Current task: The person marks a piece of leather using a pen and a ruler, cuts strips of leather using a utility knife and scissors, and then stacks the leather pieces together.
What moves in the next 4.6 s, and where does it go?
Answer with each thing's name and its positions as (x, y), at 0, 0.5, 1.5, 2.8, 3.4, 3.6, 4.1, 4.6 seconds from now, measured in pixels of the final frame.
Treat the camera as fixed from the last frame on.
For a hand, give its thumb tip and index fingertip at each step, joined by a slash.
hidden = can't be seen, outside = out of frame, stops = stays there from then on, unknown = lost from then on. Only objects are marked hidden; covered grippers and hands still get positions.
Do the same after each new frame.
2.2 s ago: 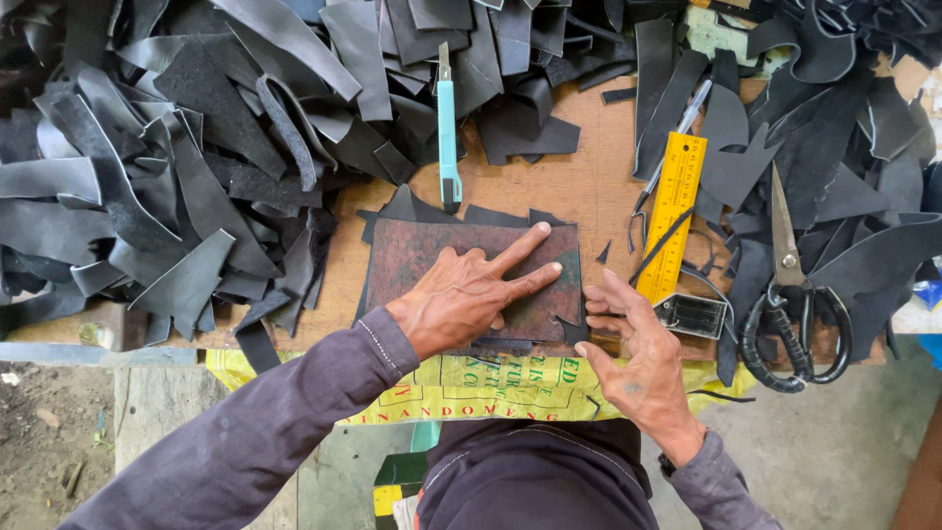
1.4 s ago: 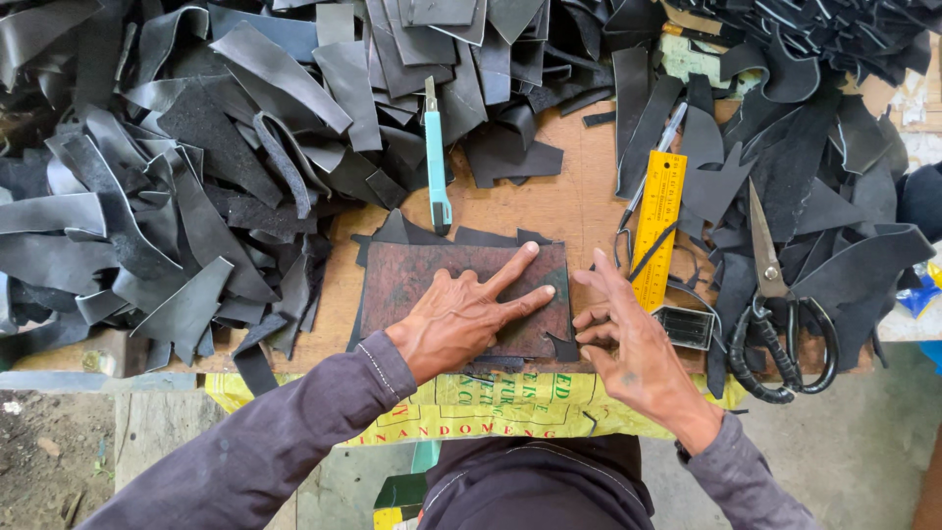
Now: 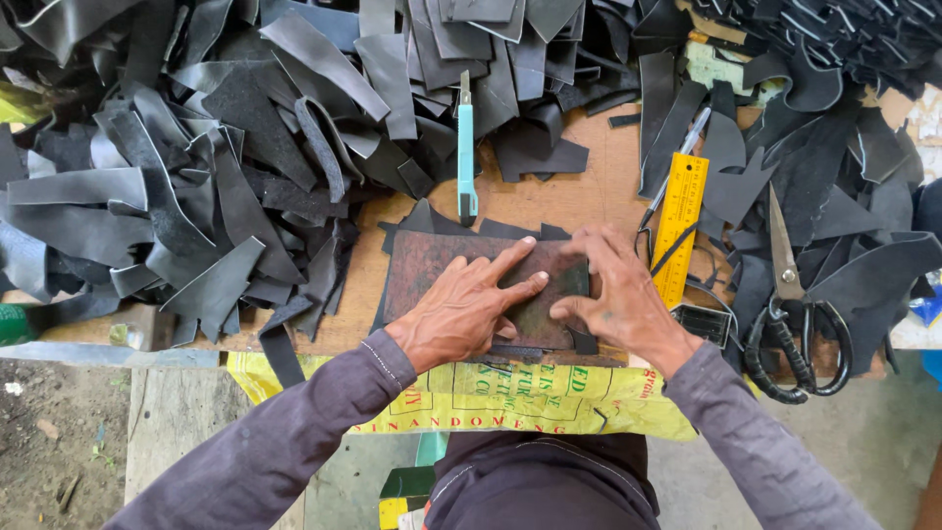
left hand: (511, 331)/(543, 279) (508, 332)/(542, 275) (509, 334)/(543, 275) (500, 315)/(563, 280) (500, 311)/(568, 273) (490, 317)/(565, 270) (502, 311)/(571, 271) (497, 328)/(555, 256)
right hand: (553, 313)/(566, 246) (554, 283)/(548, 226) (554, 229)/(557, 219) (604, 312)/(612, 229) (607, 300)/(609, 213) (605, 319)/(610, 224) (599, 350)/(585, 251) (605, 350)/(564, 295)

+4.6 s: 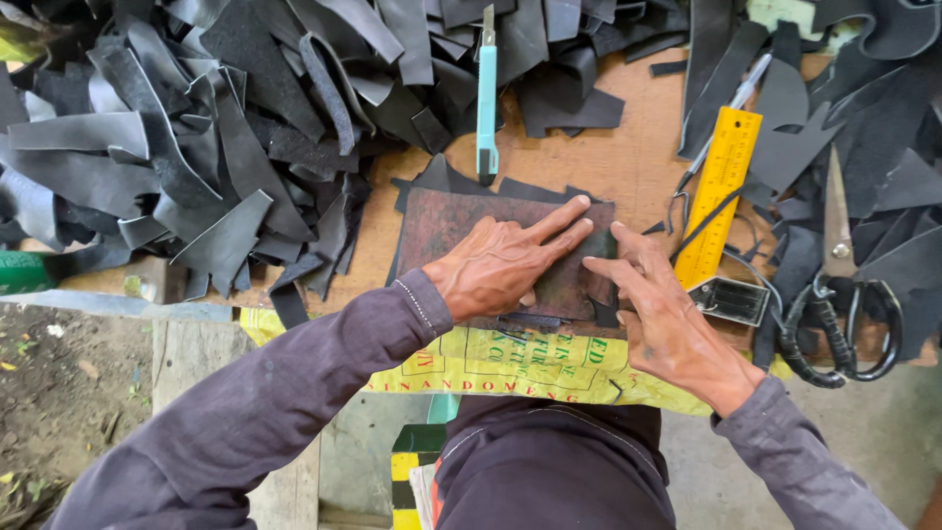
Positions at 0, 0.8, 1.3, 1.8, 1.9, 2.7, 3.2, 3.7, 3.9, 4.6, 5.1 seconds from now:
white and clear pen: (730, 112) (730, 112) (730, 112) (730, 112) (730, 112) (730, 112) (730, 112) (730, 112) (730, 112) (730, 112) (771, 80)
left hand: (517, 296)/(585, 221) (527, 304)/(589, 218) (509, 270)/(543, 182) (386, 267)/(369, 209) (387, 267)/(373, 210) (401, 266)/(377, 187) (412, 271)/(392, 195) (463, 273)/(449, 219) (464, 272)/(451, 214) (458, 268)/(453, 203) (709, 196)/(698, 200)
right hand: (632, 324)/(592, 264) (560, 312)/(578, 246) (514, 293)/(521, 224) (487, 300)/(492, 213) (486, 299)/(493, 213) (480, 302)/(490, 208) (480, 299)/(489, 202) (481, 299)/(484, 205) (479, 296)/(472, 208) (479, 294)/(477, 203) (468, 278)/(471, 220)

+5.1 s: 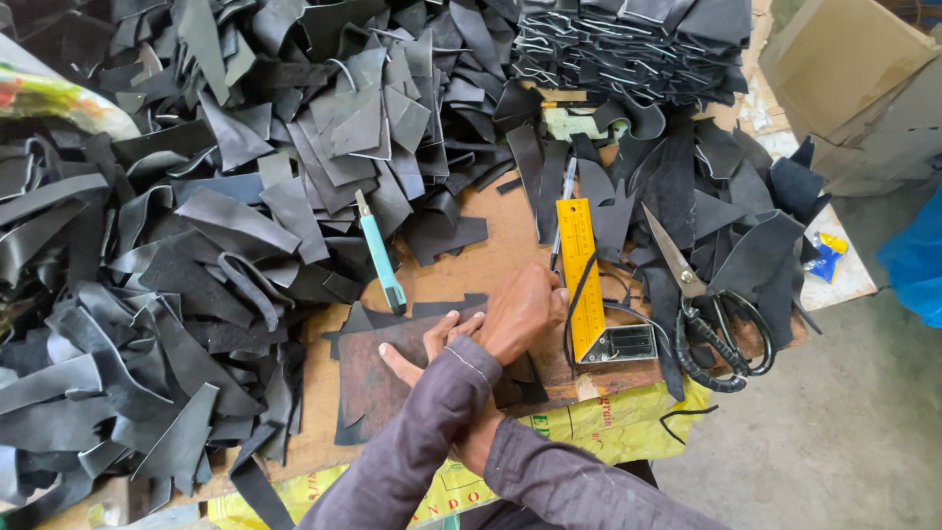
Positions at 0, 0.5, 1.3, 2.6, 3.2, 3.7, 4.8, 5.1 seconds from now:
white and clear pen: (564, 203) (559, 205) (384, 218) (533, 361) (523, 356) (519, 374) (527, 359) (520, 344)
left hand: (565, 288)/(563, 292) (552, 258)/(545, 260) (415, 281)/(406, 270) (534, 390)/(531, 380) (502, 388)/(509, 377) (508, 392)/(529, 378) (525, 390)/(525, 383) (515, 365)/(518, 347)
right hand: (410, 418)/(397, 366) (408, 415)/(387, 366) (410, 428)/(386, 353) (393, 428)/(391, 357) (403, 430)/(386, 379) (401, 425)/(383, 378) (405, 423)/(389, 372) (402, 430)/(388, 378)

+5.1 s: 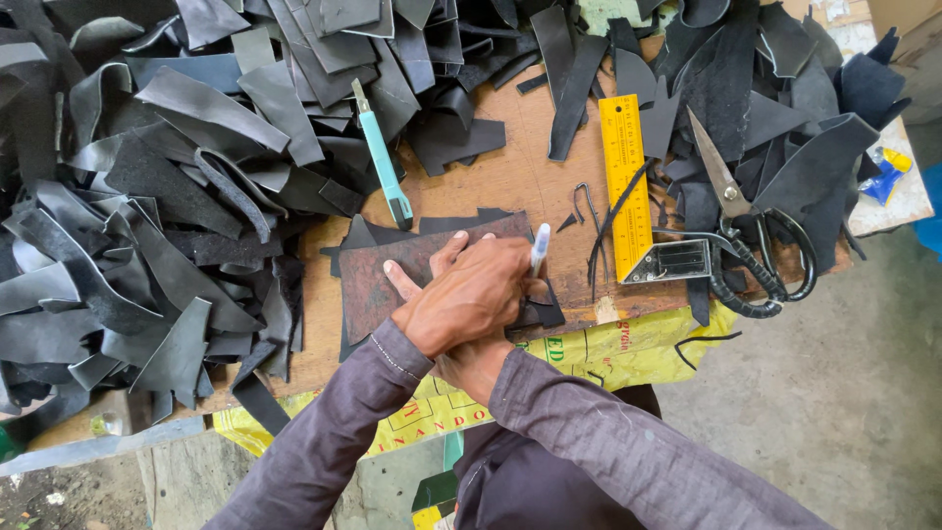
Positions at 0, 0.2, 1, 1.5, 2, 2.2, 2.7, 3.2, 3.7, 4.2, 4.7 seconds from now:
white and clear pen: (537, 255) (540, 254) (575, 220) (569, 241) (541, 183) (546, 179) (565, 231) (568, 216) (497, 173) (488, 188) (486, 189)
left hand: (532, 277)/(536, 257) (528, 283)/(530, 269) (561, 266)/(559, 258) (551, 279)/(553, 272) (521, 223)/(537, 202) (535, 211)/(539, 194) (559, 275)/(558, 265) (541, 257)/(552, 241) (503, 206)/(516, 186) (498, 213)/(505, 196) (493, 219)/(503, 199)
right hand: (406, 340)/(390, 286) (410, 339)/(388, 292) (399, 330)/(389, 262) (400, 332)/(391, 262) (413, 340)/(393, 272) (414, 338)/(392, 270) (401, 328)/(396, 260) (402, 328)/(394, 260) (413, 337)/(393, 272) stops

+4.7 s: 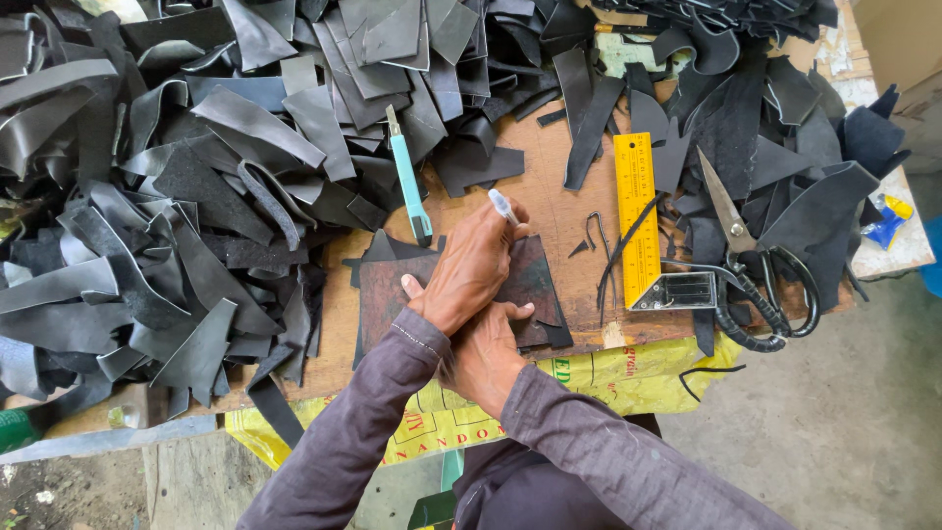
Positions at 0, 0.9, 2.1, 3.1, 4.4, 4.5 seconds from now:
white and clear pen: (505, 209) (476, 226) (460, 232) (431, 217) (297, 273) (299, 274)
left hand: (510, 237)/(520, 218) (487, 249)/(489, 237) (478, 244)/(482, 237) (462, 232)/(461, 228) (332, 260)/(336, 266) (335, 261)/(338, 267)
right hand: (422, 344)/(409, 281) (446, 356)/(439, 288) (433, 354)/(449, 298) (430, 355)/(446, 307) (438, 364)/(398, 286) (438, 365)/(396, 286)

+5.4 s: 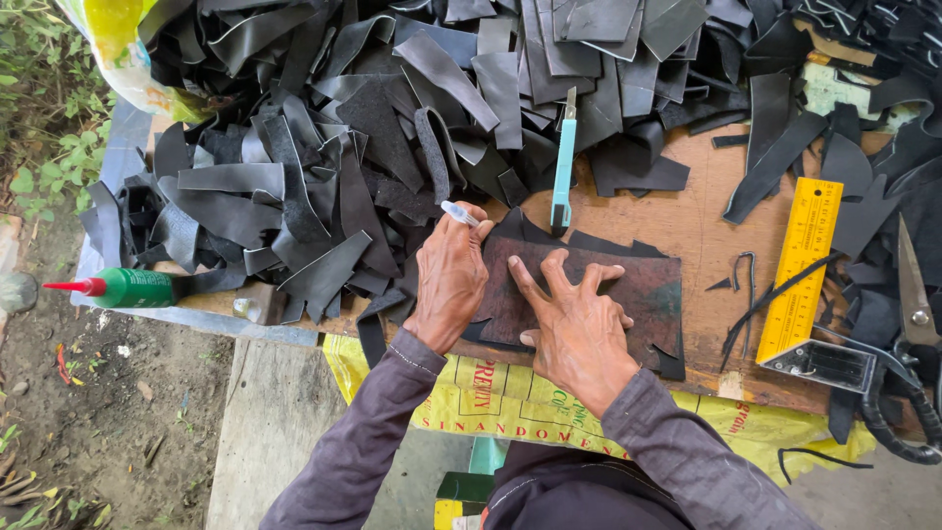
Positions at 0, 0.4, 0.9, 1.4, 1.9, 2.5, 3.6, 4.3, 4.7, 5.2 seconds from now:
white and clear pen: (464, 216) (464, 213) (501, 223) (488, 218) (471, 216) (534, 226) (426, 224) (455, 242) (487, 260) (453, 340)
left hand: (483, 224)/(479, 218) (486, 222)/(482, 216) (511, 248)/(514, 228) (508, 228)/(504, 225) (494, 225)/(494, 219) (547, 240)/(541, 228) (459, 220)/(460, 221) (473, 252)/(473, 234) (489, 257)/(495, 245) (462, 344)/(470, 324)
right hand: (529, 342)/(511, 255) (529, 342)/(511, 254) (530, 342)/(513, 257) (530, 343)/(512, 255) (528, 343)/(512, 254) (531, 344)/(529, 277) (528, 343)/(514, 264) (502, 333)/(502, 256) stops

